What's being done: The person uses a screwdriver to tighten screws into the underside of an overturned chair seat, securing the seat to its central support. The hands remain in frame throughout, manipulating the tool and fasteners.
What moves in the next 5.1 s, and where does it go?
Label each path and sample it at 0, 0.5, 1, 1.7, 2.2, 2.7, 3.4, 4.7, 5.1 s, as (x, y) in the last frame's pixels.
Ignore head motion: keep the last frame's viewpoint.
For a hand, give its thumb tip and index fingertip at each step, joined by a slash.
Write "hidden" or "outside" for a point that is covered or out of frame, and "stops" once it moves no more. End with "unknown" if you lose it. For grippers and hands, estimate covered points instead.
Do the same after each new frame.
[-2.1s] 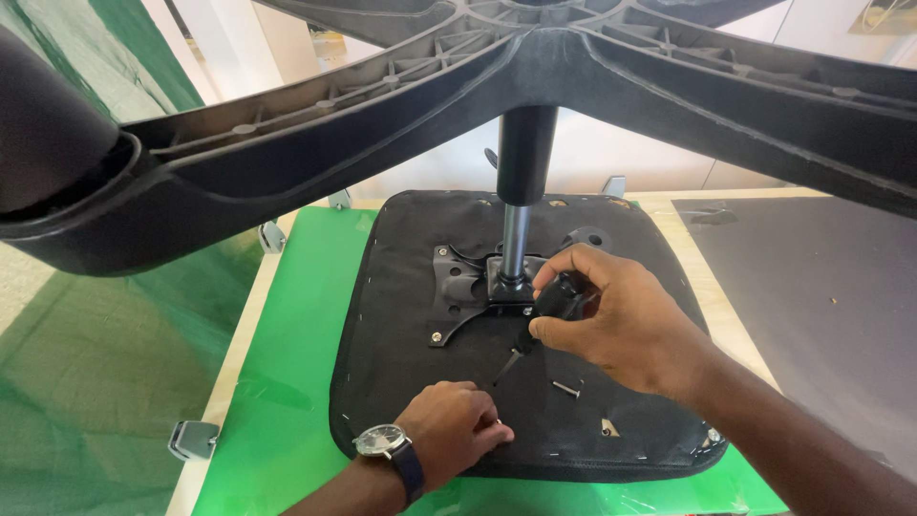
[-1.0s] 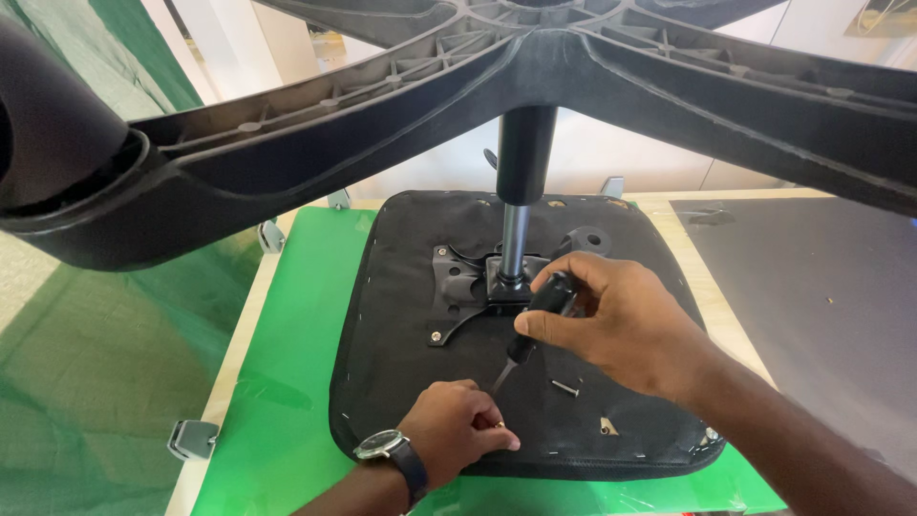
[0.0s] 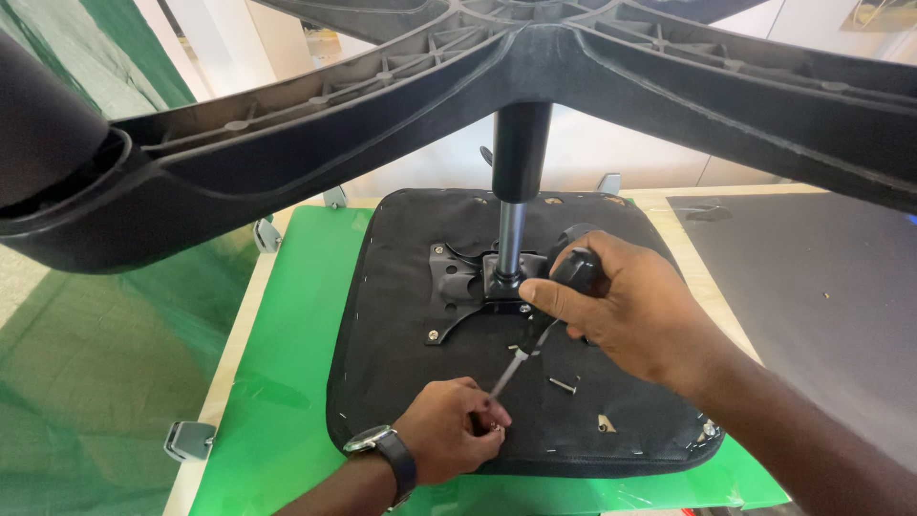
black-handled screwdriver: (539, 324) (534, 309) (533, 320) (542, 312) (544, 312) (541, 312) (540, 309) (526, 332) (511, 358)
left hand: (505, 437)/(504, 428) (501, 452)/(505, 429) (504, 451)/(505, 420) (509, 444)/(484, 432) (505, 437)/(490, 429) (504, 441)/(485, 434) (507, 436)/(507, 426) (510, 446)/(494, 421) (509, 444)/(496, 435)
right hand: (524, 290)/(563, 296) (554, 319)/(539, 269) (522, 310)/(529, 289) (531, 301)/(536, 280) (531, 303)/(536, 281) (531, 305)/(536, 282) (530, 299)/(535, 278) (516, 304)/(532, 294) (502, 335)/(511, 321)

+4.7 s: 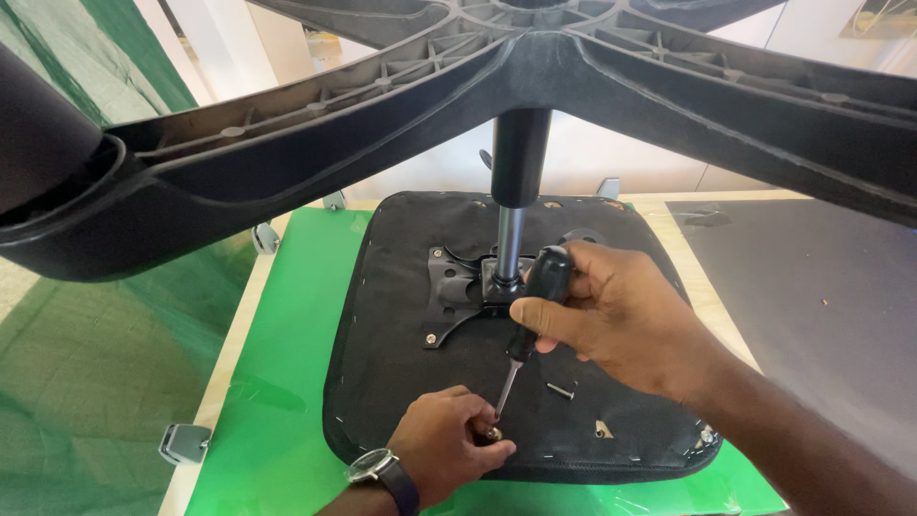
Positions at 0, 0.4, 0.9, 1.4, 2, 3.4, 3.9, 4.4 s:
black-handled screwdriver: (526, 335) (511, 361) (511, 365) (511, 367) (509, 372) (517, 380) stops
right hand: (516, 307)/(531, 296) (501, 338)/(510, 323) (496, 344)/(517, 336) (498, 350)/(525, 343) (495, 359)/(519, 348) (512, 387)/(505, 361) (496, 385)/(509, 359) (536, 399)/(504, 376)

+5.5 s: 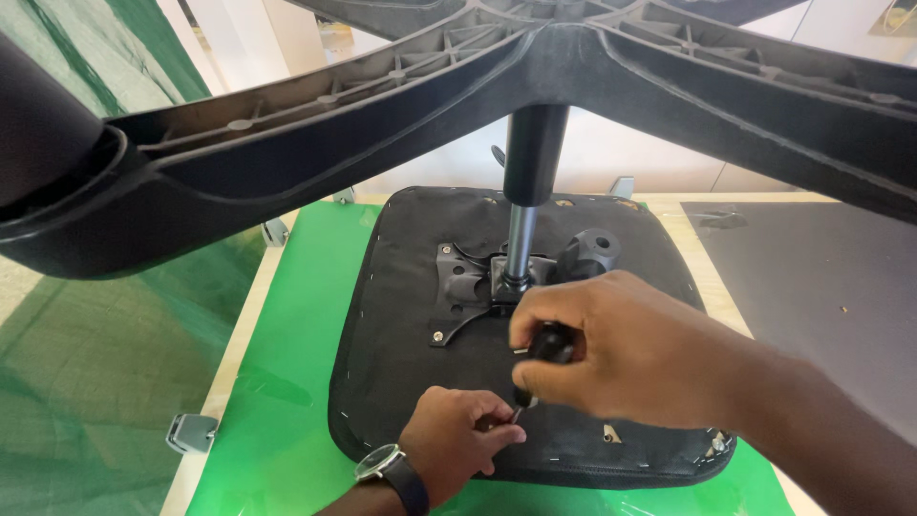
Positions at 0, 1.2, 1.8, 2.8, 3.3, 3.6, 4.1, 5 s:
black-handled screwdriver: (533, 377) (520, 383) stops
left hand: (523, 434)/(515, 423) (515, 447)/(504, 424) (514, 438)/(503, 437) (513, 441)/(498, 433) (507, 438)/(499, 433) (511, 447)/(494, 432) (508, 435)/(498, 428) (505, 440)/(503, 429)
right hand: (520, 385)/(533, 363) (519, 383)/(542, 362) (531, 398)/(485, 348) (565, 397)/(533, 380) (521, 398)/(503, 372) (523, 386)/(533, 363) (517, 407)/(480, 363) (545, 401)/(544, 381)

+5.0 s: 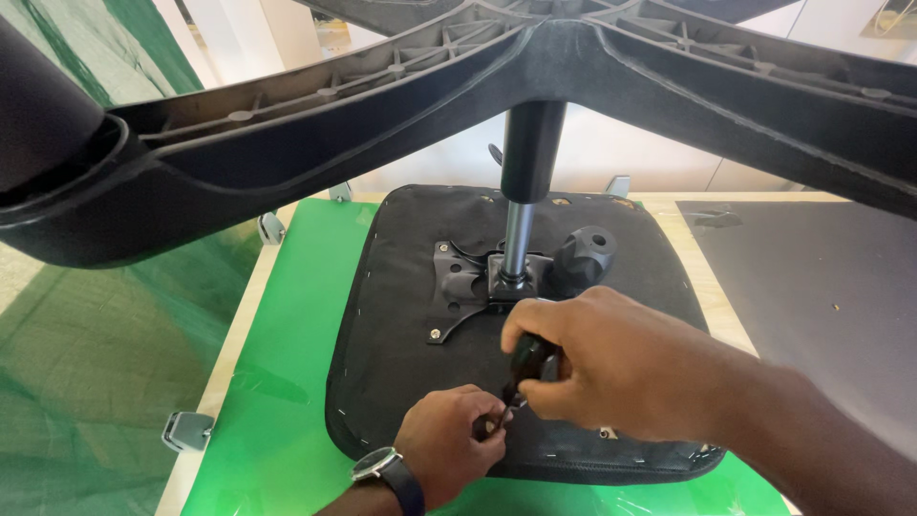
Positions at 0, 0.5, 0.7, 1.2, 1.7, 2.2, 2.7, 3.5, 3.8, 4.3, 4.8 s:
silver screw: (491, 429) (501, 425) (490, 424) (501, 432) (491, 427) (502, 430) (488, 422) (504, 419) (506, 422) (509, 419) (511, 416)
right hand: (545, 395)/(544, 375) (530, 400)/(504, 370) (545, 402)/(499, 362) (505, 394)/(547, 375) (543, 405)/(509, 363) (515, 393)/(529, 366) (539, 389)/(523, 366) (529, 387)/(501, 341) (513, 378)/(559, 360) (529, 400)/(503, 352) (547, 406)/(518, 375)

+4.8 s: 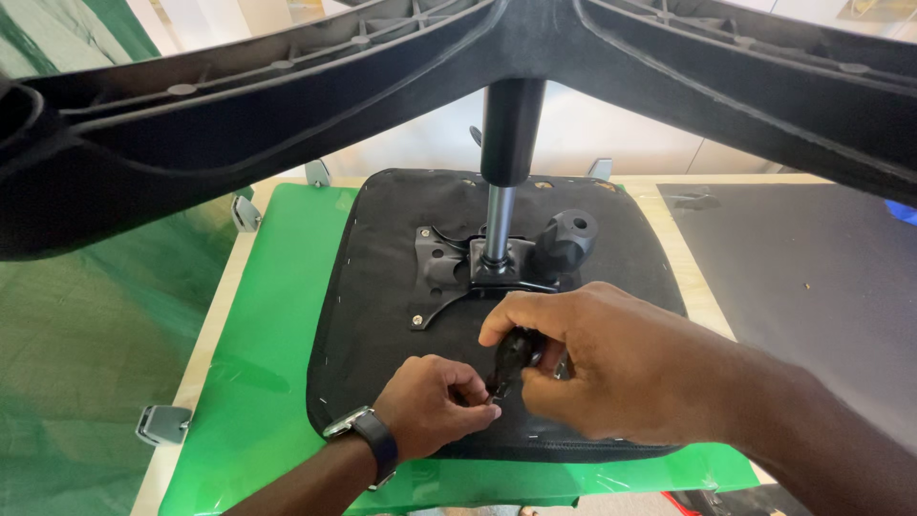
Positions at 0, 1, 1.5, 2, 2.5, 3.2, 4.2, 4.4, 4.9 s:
black-handled screwdriver: (506, 370) (513, 363) (510, 365) (506, 380) (514, 386) (524, 383) (524, 372) (524, 373) (504, 372)
silver screw: (489, 401) (482, 410) (479, 415) (477, 422) (481, 426) (487, 419) (492, 405) (496, 404) (483, 405)
left hand: (494, 414)/(480, 412) (478, 472)/(496, 359) (477, 464)/(494, 363) (480, 459)/(493, 359) (480, 456)/(494, 358) (492, 426)/(488, 417) (504, 415)/(490, 396) (501, 414)/(495, 395) (491, 409)/(493, 401)
right hand: (520, 390)/(493, 360) (521, 371)/(522, 353) (506, 369)/(516, 345) (507, 389)/(515, 365) (525, 400)/(525, 368) (507, 382)/(566, 387) (521, 357)/(577, 353) (511, 358)/(588, 372) (535, 383)/(500, 340)

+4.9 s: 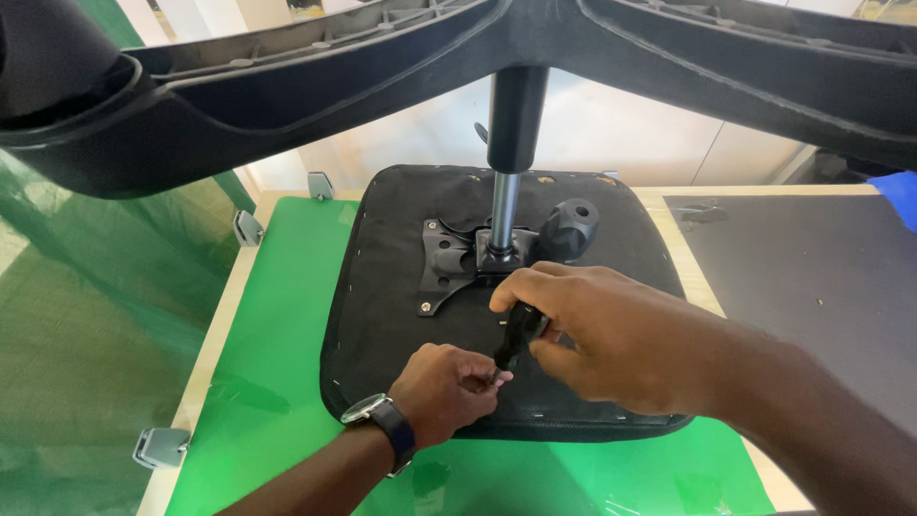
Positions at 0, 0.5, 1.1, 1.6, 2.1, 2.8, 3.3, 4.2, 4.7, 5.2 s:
left hand: (498, 393)/(500, 386) (513, 404)/(495, 368) (498, 398)/(494, 387) (496, 389)/(500, 385) (491, 402)/(492, 396) (495, 397)/(490, 397) (519, 397)/(501, 373) (506, 387)/(500, 386) (495, 407)/(501, 387) (496, 404)/(497, 391)
right hand: (540, 352)/(506, 316) (509, 328)/(534, 291) (517, 332)/(564, 347) (514, 340)/(487, 311) (508, 335)/(545, 325) (540, 368)/(524, 337) (491, 336)/(520, 309) (516, 353)/(474, 298) (522, 340)/(526, 305) (498, 336)/(568, 354)

